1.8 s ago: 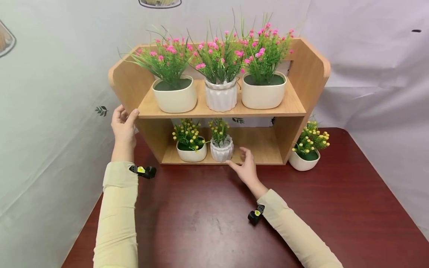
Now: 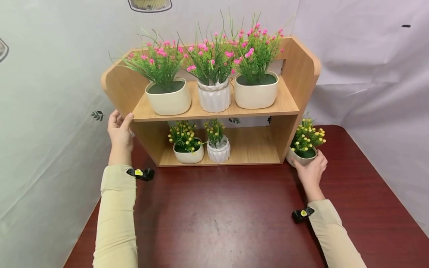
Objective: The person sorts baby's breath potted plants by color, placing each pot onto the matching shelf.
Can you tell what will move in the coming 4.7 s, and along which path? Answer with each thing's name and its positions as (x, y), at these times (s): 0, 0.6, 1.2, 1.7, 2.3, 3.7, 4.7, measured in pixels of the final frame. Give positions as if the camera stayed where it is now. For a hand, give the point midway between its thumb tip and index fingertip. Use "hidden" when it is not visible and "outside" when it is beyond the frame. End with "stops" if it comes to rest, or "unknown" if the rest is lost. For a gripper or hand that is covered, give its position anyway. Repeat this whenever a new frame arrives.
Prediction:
yellow baby's breath in oval cream pot: (304, 150) (304, 149) (307, 156) (305, 160) (296, 165) (258, 158) (257, 150)
right hand: (305, 156) (308, 155) (315, 163) (314, 170) (306, 175) (268, 164) (265, 158)

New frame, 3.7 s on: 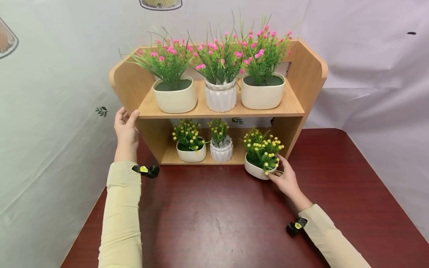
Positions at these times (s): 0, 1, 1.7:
yellow baby's breath in oval cream pot: (261, 159) (260, 151) (257, 147)
right hand: (271, 165) (268, 159) (262, 154)

